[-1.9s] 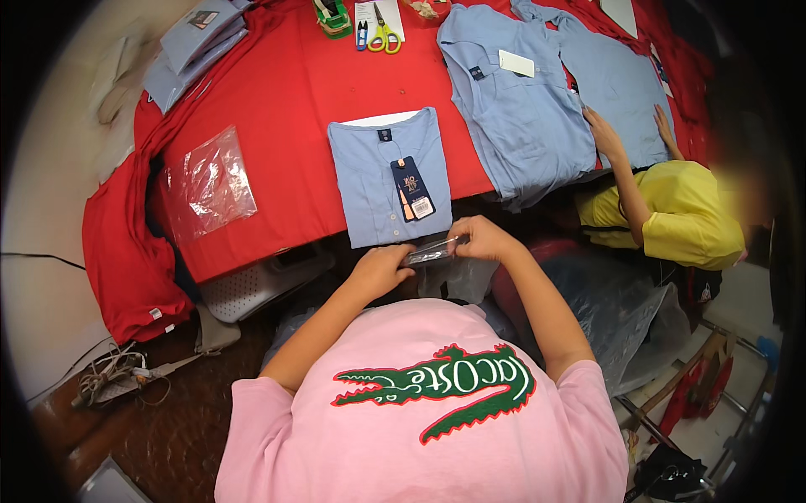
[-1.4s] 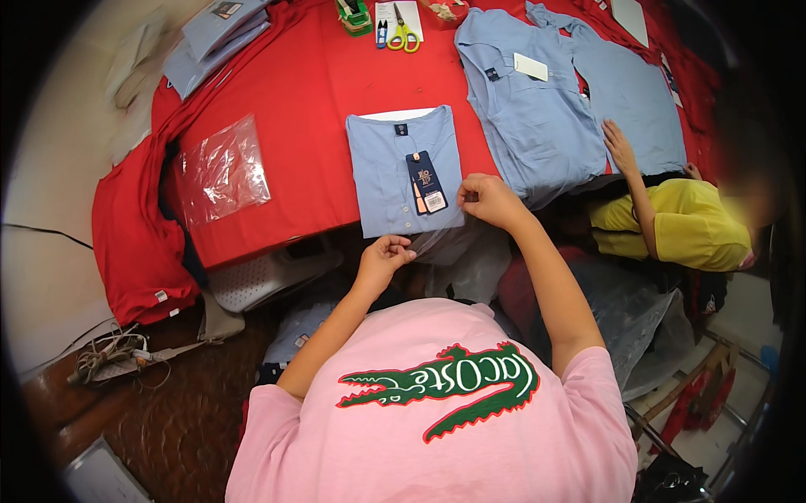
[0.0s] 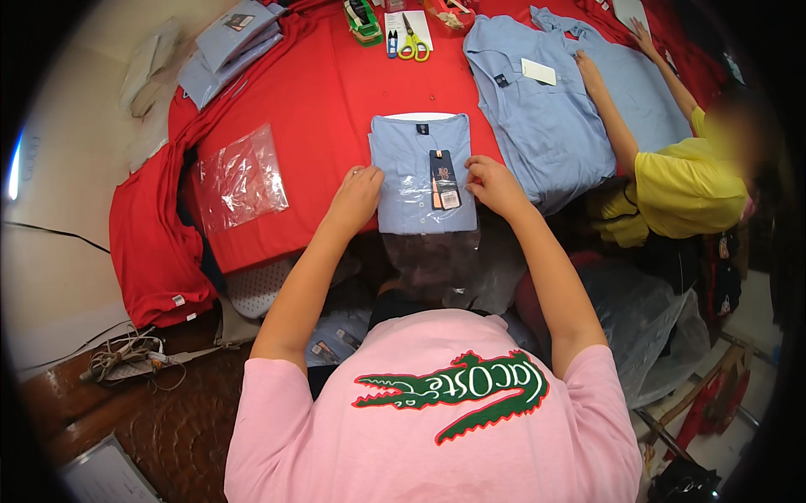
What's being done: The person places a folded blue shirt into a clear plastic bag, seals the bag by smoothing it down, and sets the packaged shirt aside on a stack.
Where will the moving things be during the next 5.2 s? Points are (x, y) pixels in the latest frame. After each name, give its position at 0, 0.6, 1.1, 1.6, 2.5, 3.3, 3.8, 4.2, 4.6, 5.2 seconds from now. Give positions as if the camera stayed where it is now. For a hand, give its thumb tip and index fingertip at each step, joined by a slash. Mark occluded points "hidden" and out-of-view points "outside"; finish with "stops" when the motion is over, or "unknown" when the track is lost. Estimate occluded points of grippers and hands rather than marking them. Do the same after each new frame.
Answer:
folded light blue shirt with tag: (423, 174) (425, 175) (419, 194) (383, 111) (358, 107) stops
clear plastic bag: (429, 231) (428, 216) (420, 205) (377, 102) (356, 119) stops
left hand: (373, 190)/(378, 182) (373, 168)/(374, 158) (361, 157)/(356, 152) (290, 79)/(291, 68) (343, 102)/(339, 81) (361, 125)/(356, 93) (376, 156)/(386, 129) (369, 153)/(380, 121) (389, 164)/(400, 127) (386, 161)/(396, 127)
right hand: (470, 189)/(473, 183) (471, 163)/(474, 160) (461, 143)/(460, 138) (445, 42)/(447, 34) (375, 93)/(371, 69) (395, 109)/(395, 93) (388, 215)/(376, 196) (376, 181)/(371, 170) (373, 190)/(376, 183) (381, 208)/(372, 194)

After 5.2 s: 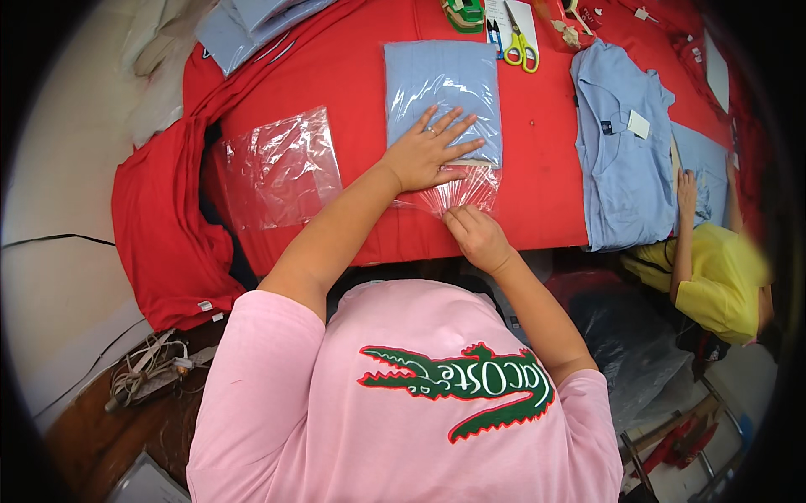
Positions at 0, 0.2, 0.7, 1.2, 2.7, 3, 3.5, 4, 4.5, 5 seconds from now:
folded light blue shirt with tag: (442, 104) (444, 105) (445, 104) (445, 104) (448, 114) (447, 112) (453, 113) (449, 120) stops
clear plastic bag: (443, 124) (444, 125) (445, 126) (445, 126) (449, 141) (448, 137) (455, 128) (451, 132) (457, 142) (454, 146)
right hand: (454, 232)/(447, 215) (453, 240)/(447, 224) (417, 231)/(413, 221) (491, 218)/(491, 200) (494, 238)/(494, 228) (466, 231)/(459, 214) (462, 160)/(472, 133) (467, 136)/(469, 128) (478, 250)/(483, 251) (528, 241)/(521, 226)

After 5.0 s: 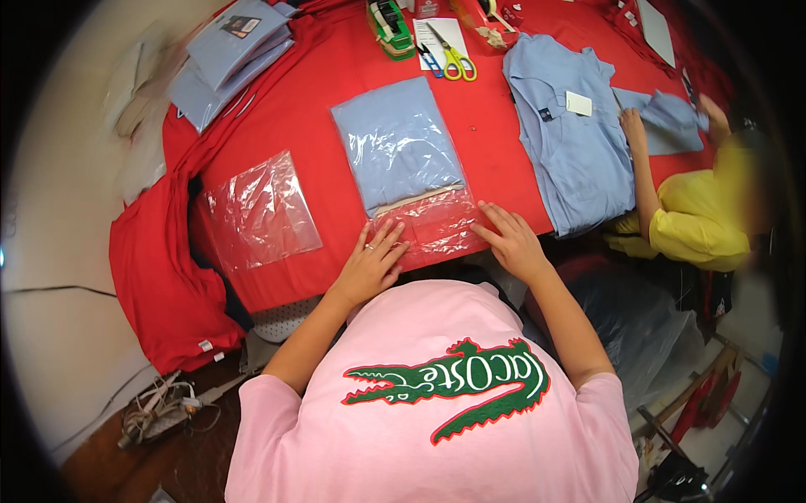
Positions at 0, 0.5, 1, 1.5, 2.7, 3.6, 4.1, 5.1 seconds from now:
folded light blue shirt with tag: (398, 145) (398, 145) (398, 145) (402, 154) (402, 150) (391, 150) (393, 153) (386, 156)
clear plastic bag: (407, 167) (406, 177) (404, 162) (406, 163) (398, 152) (383, 149) (388, 148) (384, 155)
left hand: (402, 269)/(407, 243) (392, 259)/(389, 255) (383, 186)/(379, 176) (437, 187)/(434, 142) (378, 186)/(380, 181) (381, 157)/(368, 132) (395, 154)/(385, 126) (324, 195)/(368, 192)
right hand: (493, 240)/(482, 228) (487, 238)/(483, 231) (468, 215)/(473, 216) (475, 227)/(475, 225) (460, 149)/(455, 145) (421, 149)/(419, 118) (402, 157)/(396, 125) (448, 207)/(422, 193)

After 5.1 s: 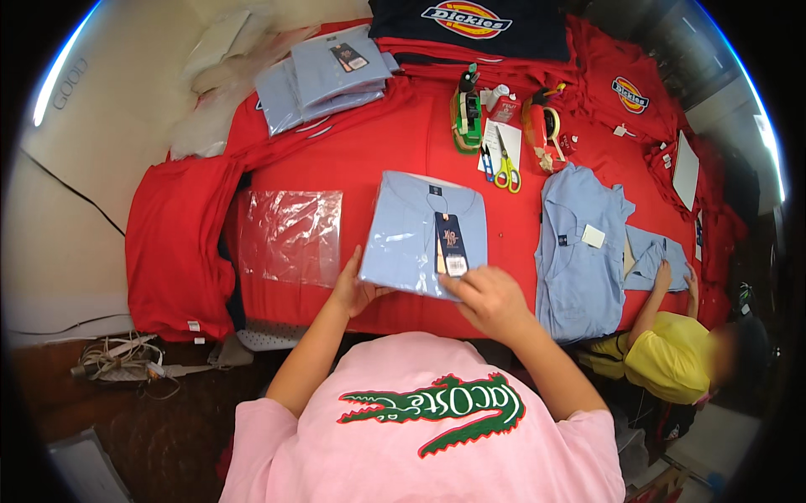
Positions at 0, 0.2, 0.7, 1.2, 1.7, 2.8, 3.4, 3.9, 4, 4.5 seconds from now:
folded light blue shirt with tag: (426, 235) (421, 262) (422, 266) (423, 283) (317, 35) (266, 121) stops
clear plastic bag: (426, 235) (421, 262) (422, 266) (423, 283) (317, 35) (266, 121) stops
clear plastic bag: (290, 236) (290, 236) (290, 236) (290, 236) (290, 236) (289, 246) (443, 383) (451, 387) (444, 390) (469, 357)
left hand: (358, 245)/(393, 256) (357, 261)/(385, 276) (392, 284)/(388, 277) (399, 279)/(397, 268) (298, 62)/(286, 53) (319, 271)/(301, 224) (424, 367)/(419, 364) (434, 384)/(447, 355) (438, 383)/(450, 357) (437, 364)/(443, 344)
right hand: (463, 296)/(448, 280) (470, 319)/(470, 306) (433, 279)/(442, 246) (448, 299)/(451, 283) (379, 49)/(396, 35) (340, 254)/(343, 251) (469, 406)/(466, 394) (475, 390)/(475, 384) (449, 399)/(451, 389) (498, 353)/(490, 353)

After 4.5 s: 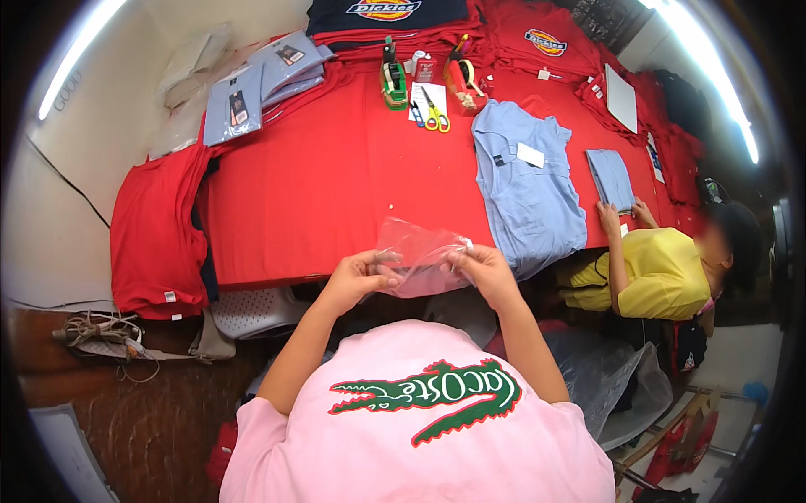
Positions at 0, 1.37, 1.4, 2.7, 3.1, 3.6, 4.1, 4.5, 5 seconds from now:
clear plastic bag: (422, 258) (441, 252) (449, 252) (415, 255) (394, 247) (398, 306) (399, 307) (389, 302) (417, 280)
left hand: (395, 277)/(398, 259) (366, 283)/(364, 276) (362, 291)/(354, 280) (394, 274)/(376, 279) (386, 297)/(385, 293) (396, 342)/(391, 339) (379, 318)/(375, 313) (371, 325)/(363, 319) (389, 280)/(390, 282)
right hand: (453, 254)/(446, 259) (501, 236)/(493, 235) (501, 238)/(493, 236) (472, 273)/(484, 268) (460, 287)/(458, 283) (436, 337)/(435, 330) (421, 308)/(421, 307) (417, 316)/(416, 316) (456, 270)/(454, 268)

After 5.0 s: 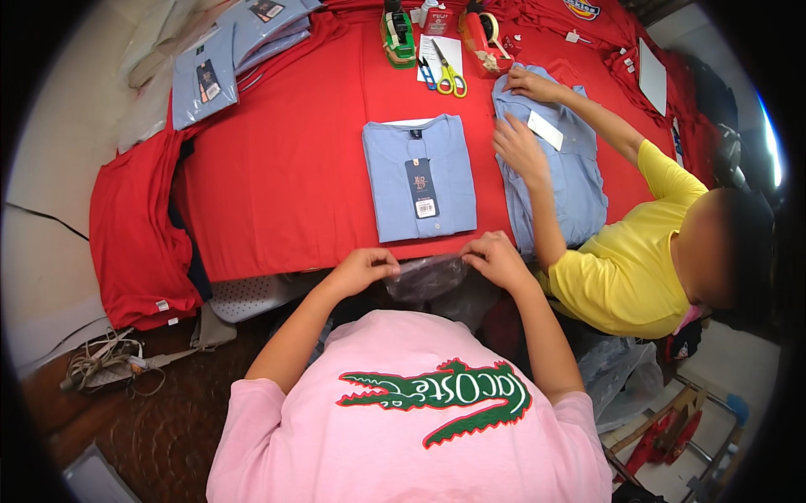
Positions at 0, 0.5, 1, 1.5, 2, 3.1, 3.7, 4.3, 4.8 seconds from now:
folded light blue shirt with tag: (419, 179) (419, 179) (427, 219) (421, 219) (425, 214) (436, 228) (438, 217) (446, 213) (451, 210)
left hand: (395, 270)/(395, 270) (386, 244)/(383, 243) (384, 269)/(379, 270) (367, 249)/(366, 245) (371, 249)/(366, 247) (364, 259)/(363, 256) (371, 226)/(371, 215) unknown
right hand: (468, 259)/(466, 257) (461, 238)/(461, 235) (475, 236)/(477, 231) (462, 234)/(466, 231) (464, 239)/(466, 235) (463, 256)/(467, 251) (466, 226)/(473, 223) (487, 254)/(489, 255) (468, 236)/(471, 233)

